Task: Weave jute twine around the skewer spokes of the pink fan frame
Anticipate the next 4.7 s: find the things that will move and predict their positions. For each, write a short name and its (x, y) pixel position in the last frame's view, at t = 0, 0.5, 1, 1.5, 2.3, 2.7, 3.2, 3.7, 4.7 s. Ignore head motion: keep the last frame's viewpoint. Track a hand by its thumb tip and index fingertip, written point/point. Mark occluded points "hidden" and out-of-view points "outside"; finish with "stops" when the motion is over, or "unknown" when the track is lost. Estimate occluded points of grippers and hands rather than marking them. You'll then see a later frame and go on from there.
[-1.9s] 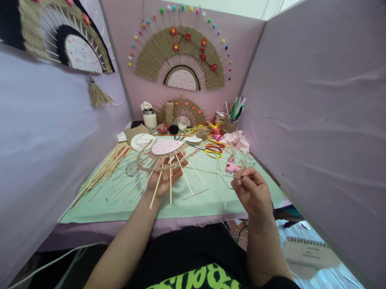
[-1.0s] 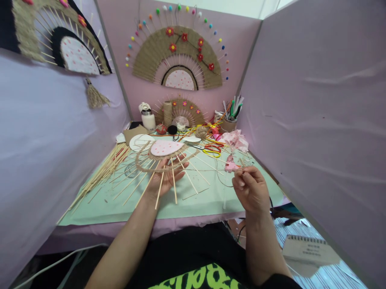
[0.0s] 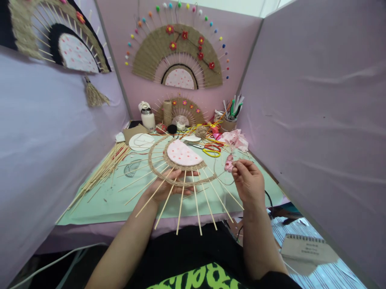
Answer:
pink fan frame with skewer spokes: (182, 158) (174, 154) (169, 153) (172, 152) (178, 155) (180, 156) (192, 164) (195, 156) (168, 157)
jute twine strand: (232, 164) (222, 175) (205, 174) (189, 181) (212, 172) (213, 170) hidden hidden (194, 174)
left hand: (182, 171)/(193, 165) (178, 162)/(186, 157) (173, 159)/(181, 153) (176, 161)/(188, 157) (174, 162)/(183, 162) (177, 166)/(187, 167) unknown
right hand: (237, 162)/(239, 162) (228, 178)/(225, 176) (206, 179)/(203, 173) (191, 189)/(184, 190) (217, 174)/(217, 170) (216, 169)/(217, 167) (208, 173)/(207, 159) (204, 167)/(204, 164) (195, 170)/(191, 173)

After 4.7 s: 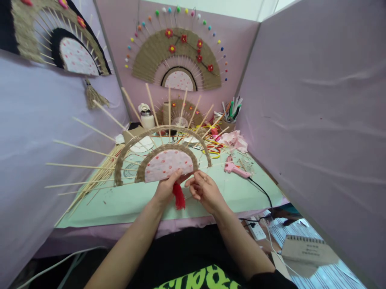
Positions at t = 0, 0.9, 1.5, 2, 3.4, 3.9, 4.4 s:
pink fan frame with skewer spokes: (168, 159) (167, 155) (163, 153) (163, 153) (167, 155) (169, 157) (174, 160)
jute twine strand: (194, 175) (237, 168) (199, 195) (211, 179) (225, 174) (233, 176) (234, 178)
left hand: (182, 169)/(185, 169) (178, 167)/(177, 167) (172, 164)/(171, 166) (173, 165)/(174, 166) (175, 165)/(173, 167) (176, 166)/(175, 167) (178, 168)/(177, 169)
right hand: (195, 171)/(191, 174) (241, 168)/(239, 172) (198, 198)/(202, 208) (212, 194)/(207, 169) (226, 174)/(228, 176) (238, 179)/(233, 177) (235, 179)/(233, 181)

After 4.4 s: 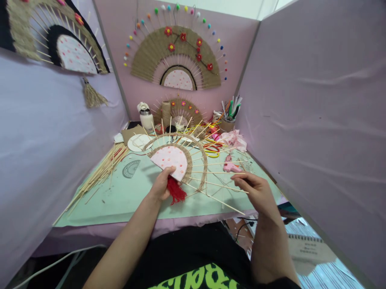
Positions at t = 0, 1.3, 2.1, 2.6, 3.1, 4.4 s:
pink fan frame with skewer spokes: (173, 159) (162, 155) (170, 158) (184, 169) (189, 172) (183, 161)
jute twine strand: (232, 177) (199, 170) (202, 178) (202, 177) (204, 179) (212, 178)
left hand: (176, 167)/(175, 168) (172, 163)/(170, 165) (177, 168)/(176, 167) (183, 179)/(186, 176) (187, 176)/(190, 176) (187, 177)/(198, 180)
right hand: (233, 178)/(231, 180) (202, 169)/(201, 171) (202, 173)/(203, 179) (205, 173)/(201, 167) (201, 174)/(197, 178) (211, 178)/(207, 174)

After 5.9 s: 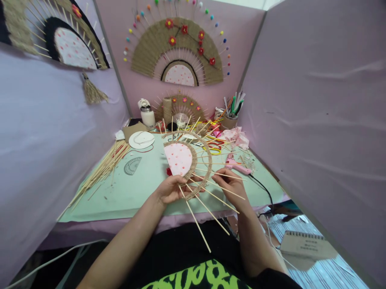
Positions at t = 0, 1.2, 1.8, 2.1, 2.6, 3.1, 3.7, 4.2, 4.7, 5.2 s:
pink fan frame with skewer spokes: (182, 159) (176, 155) (179, 159) (178, 158) (174, 158) (174, 158) (180, 162) (157, 149) (155, 153) (155, 155)
jute twine strand: (214, 176) (225, 168) (214, 165) (218, 166) (225, 164) (244, 162) (215, 160) (200, 155) (207, 158) (220, 156)
left hand: (186, 182)/(198, 176) (182, 181)/(195, 174) (179, 187)/(196, 172) (177, 189)/(197, 169) (175, 190)/(195, 179) (176, 189)/(195, 179) (175, 198)/(198, 177) (147, 180)/(171, 163) (148, 182)/(168, 169) (144, 187)/(168, 172)
right hand: (212, 176)/(215, 180) (225, 168)/(224, 169) (214, 162)/(214, 166) (219, 163)/(219, 167) (226, 164)/(225, 165) (246, 163)/(243, 161) (213, 158)/(213, 161) (200, 153)/(203, 158) (208, 157)/(215, 167) (222, 156)/(220, 156)

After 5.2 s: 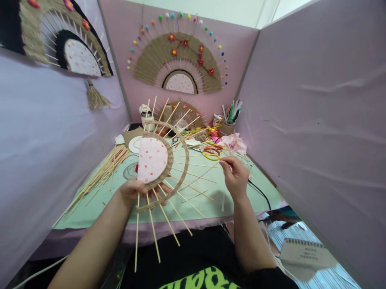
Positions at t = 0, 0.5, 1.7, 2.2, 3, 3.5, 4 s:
pink fan frame with skewer spokes: (157, 160) (161, 166) (165, 145) (162, 144) (167, 155) (168, 155) (162, 155)
jute twine strand: (220, 161) (197, 160) (207, 145) (214, 149) (209, 153) (213, 155) (213, 155)
left hand: (145, 192)/(169, 177) (145, 200)/(173, 187) (152, 156)/(168, 155) (150, 155)/(165, 152) (151, 161)/(167, 168) (152, 161)/(164, 170) (147, 163)/(161, 168)
right hand: (222, 161)/(220, 162) (194, 157)/(195, 161) (207, 144)/(207, 146) (215, 150)/(216, 153) (210, 152)/(210, 155) (213, 153)/(216, 158) (213, 153)/(219, 161)

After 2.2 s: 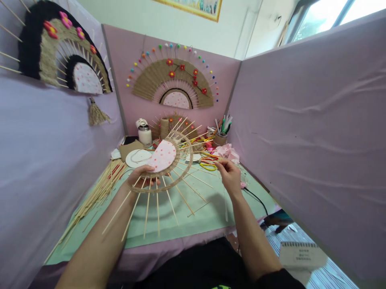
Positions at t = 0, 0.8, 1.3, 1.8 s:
pink fan frame with skewer spokes: (165, 158) (171, 169) (173, 169) (167, 169)
left hand: (155, 169)/(168, 166) (157, 176)/(172, 182) (158, 176)/(169, 185) (153, 178)/(166, 182)
right hand: (217, 163)/(217, 165) (213, 165)/(213, 167) (216, 165)/(218, 170) (216, 165)/(221, 173)

